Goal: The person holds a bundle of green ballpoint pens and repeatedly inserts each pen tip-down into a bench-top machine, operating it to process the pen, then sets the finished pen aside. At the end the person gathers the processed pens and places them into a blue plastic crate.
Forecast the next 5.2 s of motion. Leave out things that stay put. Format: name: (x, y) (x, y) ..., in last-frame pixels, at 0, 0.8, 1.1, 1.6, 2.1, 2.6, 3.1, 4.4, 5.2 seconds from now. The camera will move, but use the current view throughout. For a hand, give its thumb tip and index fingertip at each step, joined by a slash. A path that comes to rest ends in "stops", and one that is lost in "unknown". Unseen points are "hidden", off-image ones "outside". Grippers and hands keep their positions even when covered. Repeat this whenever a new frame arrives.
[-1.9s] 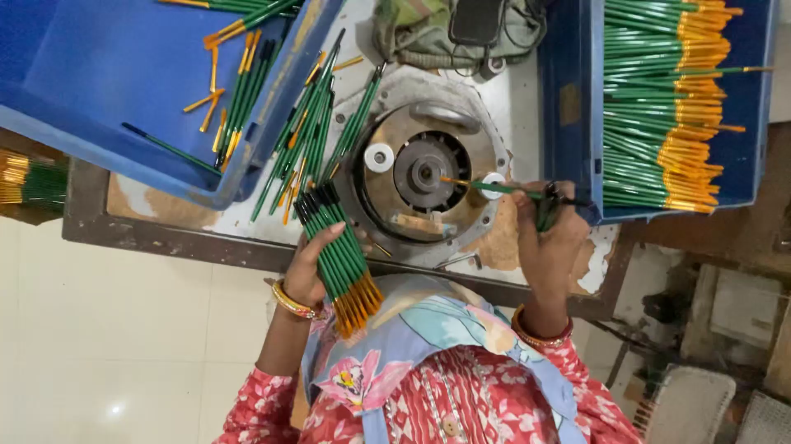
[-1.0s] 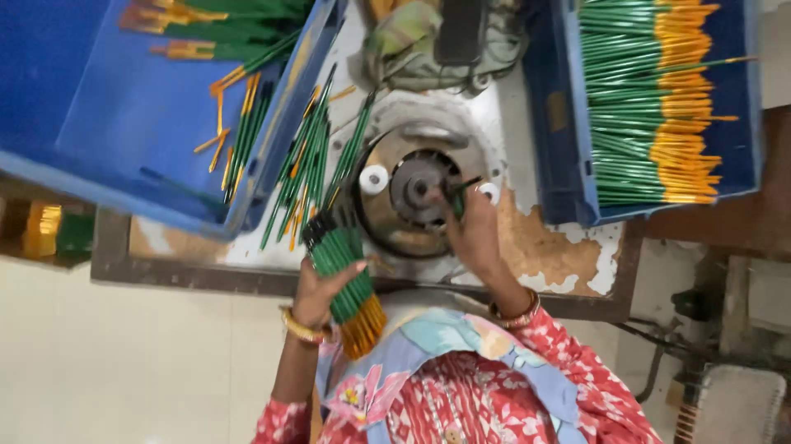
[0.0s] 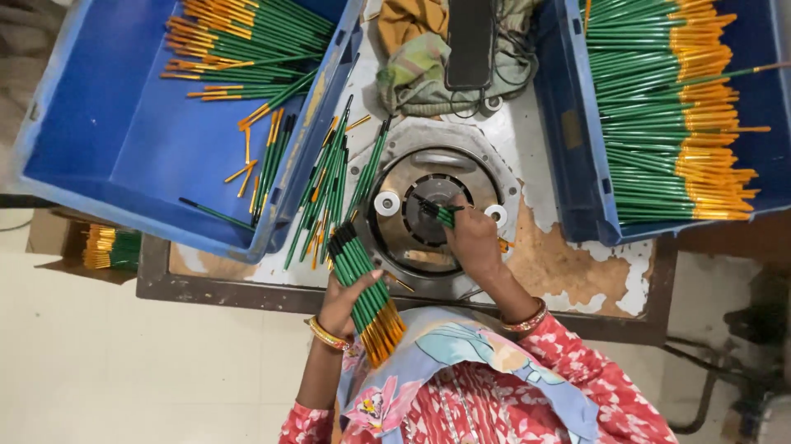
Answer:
small bunch of green pens with orange tips: (455, 220) (510, 230) (467, 217) (469, 220) (529, 230) (464, 218) (427, 275) (491, 235) (555, 217)
left hand: (373, 270)/(369, 262) (366, 264)/(364, 257) (373, 268)/(366, 261) (386, 282)/(378, 265) (376, 266)/(371, 257) (376, 268)/(368, 261) (402, 298)/(398, 282) (387, 278)/(379, 261) (383, 277)/(374, 260)
right hand: (447, 225)/(456, 198) (493, 223)/(496, 210) (463, 226)/(460, 197) (453, 216)/(462, 203) (504, 218)/(515, 197) (456, 223)/(460, 201) (412, 289)/(416, 259) (459, 233)/(466, 230) (519, 205)/(535, 205)

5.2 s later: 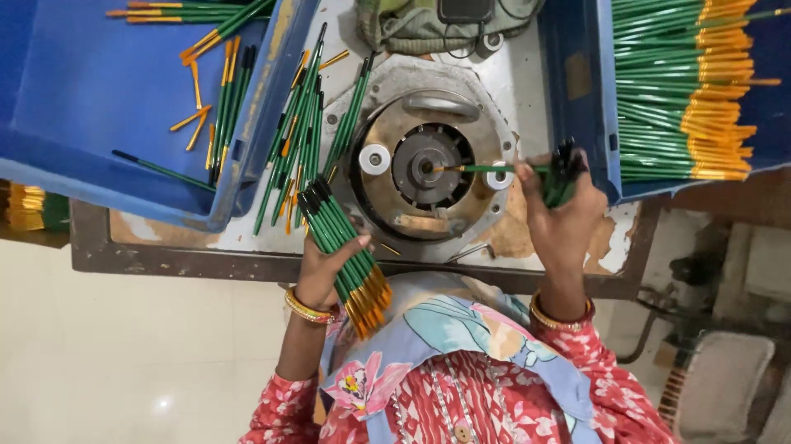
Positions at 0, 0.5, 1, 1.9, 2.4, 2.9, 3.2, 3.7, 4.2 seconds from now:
large bundle of green pens with orange tips: (344, 257) (347, 255) (339, 261) (424, 256) (398, 248) (332, 266) (359, 262) (367, 266) (386, 269)
small bunch of green pens with orange tips: (560, 179) (462, 183) (514, 190) (521, 219) (516, 207) (700, 112) hidden hidden hidden
single green pen with orange tip: hidden (517, 209) (540, 198) (586, 175) (586, 175) (586, 175) (532, 170) (748, 134) hidden
left hand: (365, 243)/(354, 225) (365, 235)/(353, 220) (357, 244)/(347, 232) (447, 264)/(448, 230) (424, 256)/(418, 231) (342, 251)/(339, 237) (364, 235)/(358, 221) (381, 247)/(377, 234) (410, 279)/(404, 243)
right hand: (521, 164)/(538, 165) (456, 187)/(457, 160) (488, 178)/(506, 165) (515, 206)/(503, 185) (500, 211)/(496, 198) (638, 124)/(681, 68) (517, 186)/(533, 163) (686, 126)/(683, 112) (436, 253)/(433, 244)

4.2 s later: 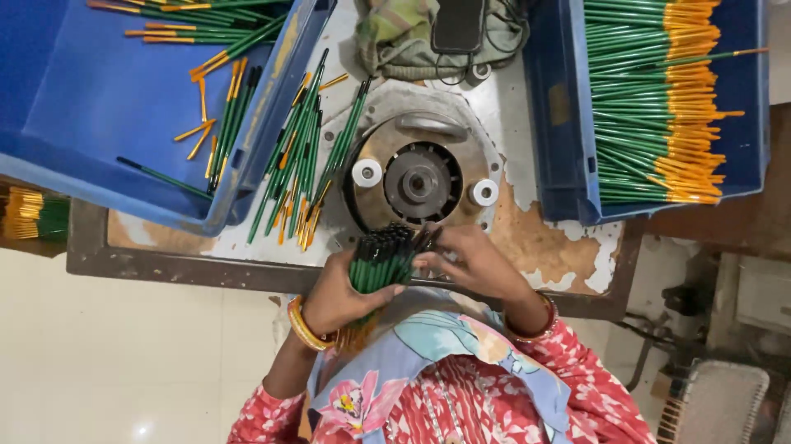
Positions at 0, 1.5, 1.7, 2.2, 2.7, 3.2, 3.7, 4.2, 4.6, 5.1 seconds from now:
large bundle of green pens with orange tips: (374, 274) (353, 262) (339, 267) (338, 263) (353, 268) (339, 264) (334, 275) (345, 276) (336, 261) (334, 262)
small bunch of green pens with orange tips: hidden (439, 230) (486, 199) (443, 186) (412, 236) (446, 190) (435, 188) (465, 205) (541, 182) (440, 194)
left hand: (397, 285)/(393, 249) (377, 262)/(369, 231) (355, 251)/(349, 234) (354, 249)/(347, 235) (377, 277)/(369, 251) (353, 250)/(346, 246) (353, 259)/(349, 249) (371, 272)/(366, 257) (357, 251)/(350, 240) (351, 247)/(343, 242)
right hand: (424, 261)/(421, 253) (455, 230)/(454, 226) (510, 197)/(505, 196) (435, 188)/(441, 182) (401, 250)/(415, 231) (448, 196)/(445, 178) (432, 191)/(427, 178) (448, 198)/(448, 188) (512, 177)/(516, 175) (444, 202)/(440, 179)

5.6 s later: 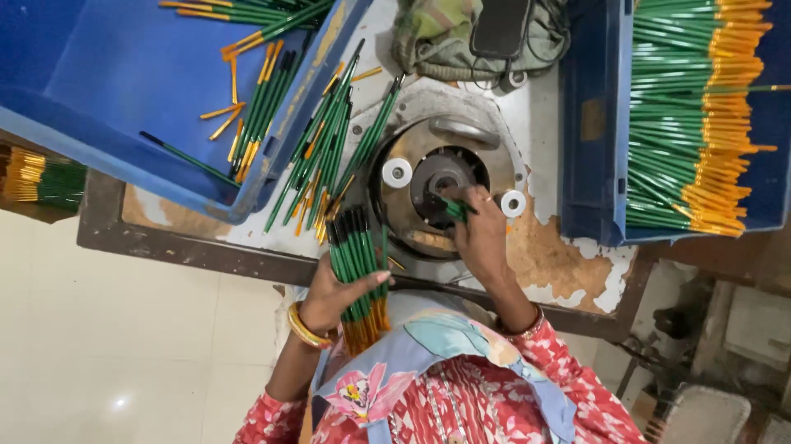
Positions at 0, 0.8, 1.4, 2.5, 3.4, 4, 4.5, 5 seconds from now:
large bundle of green pens with orange tips: (358, 276) (352, 268) (348, 267) (347, 265) (351, 274) (349, 268) (376, 275) (352, 274)
small bunch of green pens with orange tips: (456, 210) (492, 220) (461, 199) (469, 206) (557, 223) (461, 207) (435, 263) (464, 214)
left hand: (381, 274)/(377, 256) (371, 265)/(364, 247) (362, 257)/(358, 245) (367, 258)/(358, 250) (370, 259)/(361, 241) (366, 257)/(359, 247) (391, 292)/(387, 270) (372, 260)/(367, 247)
right hand: (459, 213)/(451, 191) (486, 221)/(494, 205) (461, 208)/(462, 187) (466, 213)/(468, 192) (530, 216)/(539, 210) (459, 215)/(466, 197) (421, 279)/(430, 266) (465, 222)/(464, 197)

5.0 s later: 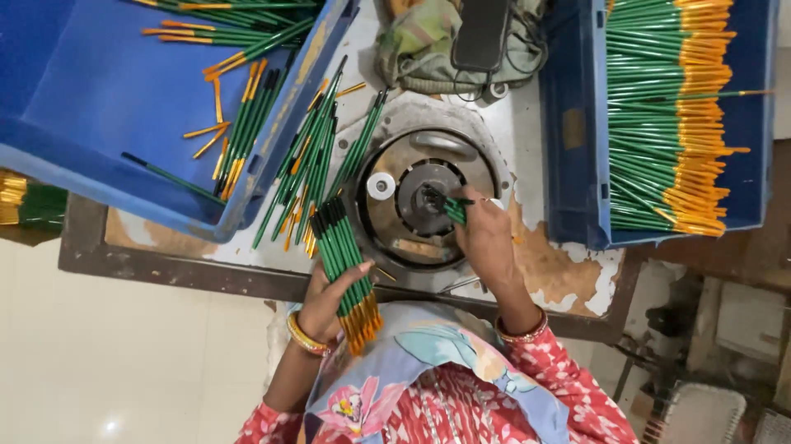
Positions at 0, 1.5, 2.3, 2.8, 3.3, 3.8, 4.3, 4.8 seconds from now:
small bunch of green pens with orange tips: (456, 210) (461, 202) (527, 215) (459, 205) (481, 220) (538, 235) (457, 204) (456, 260)
left hand: (365, 259)/(359, 246) (360, 255)/(351, 247) (371, 263)/(366, 249) (357, 257)/(350, 248) (367, 279)/(361, 266) (358, 266)/(353, 241) (359, 256)/(352, 244) (382, 291)/(380, 273)
right hand: (458, 218)/(456, 193) (465, 214)/(473, 182) (486, 212)/(495, 201) (463, 214)/(463, 181) (452, 216)/(467, 207) (516, 207)/(531, 205) (458, 214)/(459, 191) (428, 242)/(440, 222)

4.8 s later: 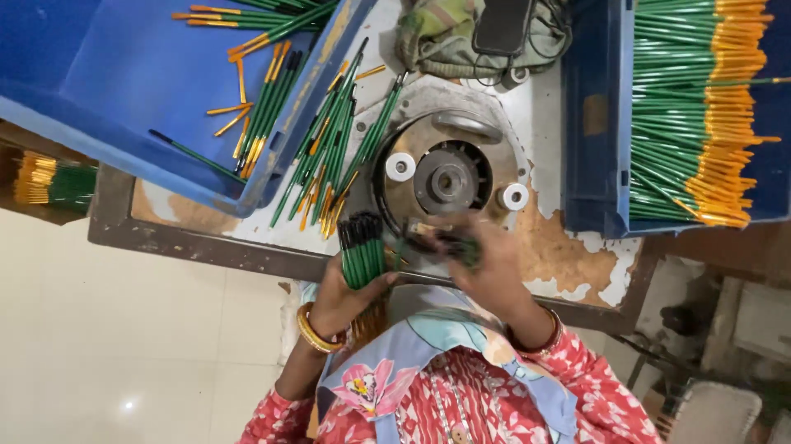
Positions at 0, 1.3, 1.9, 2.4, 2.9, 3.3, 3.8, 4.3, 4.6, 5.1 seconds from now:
small bunch of green pens with orange tips: (462, 248) (481, 235) (469, 195) (459, 192) (527, 208) (466, 197) (461, 198) (556, 216) (470, 203) (459, 194)
left hand: (389, 281)/(387, 264) (378, 271)/(373, 254) (385, 249)/(376, 235) (366, 249)/(364, 243) (384, 257)/(376, 240) (381, 249)/(374, 242) (370, 260)/(370, 246) (373, 255)/(371, 241) (378, 255)/(370, 243) (369, 253)/(368, 243)
right hand: (434, 231)/(446, 211) (452, 227)/(463, 209) (469, 204)/(471, 179) (454, 199)/(456, 176) (483, 208)/(499, 196) (461, 206)/(463, 178) (460, 209)/(469, 181) (510, 196)/(529, 194) (463, 215)/(473, 174) (457, 203)/(468, 172)

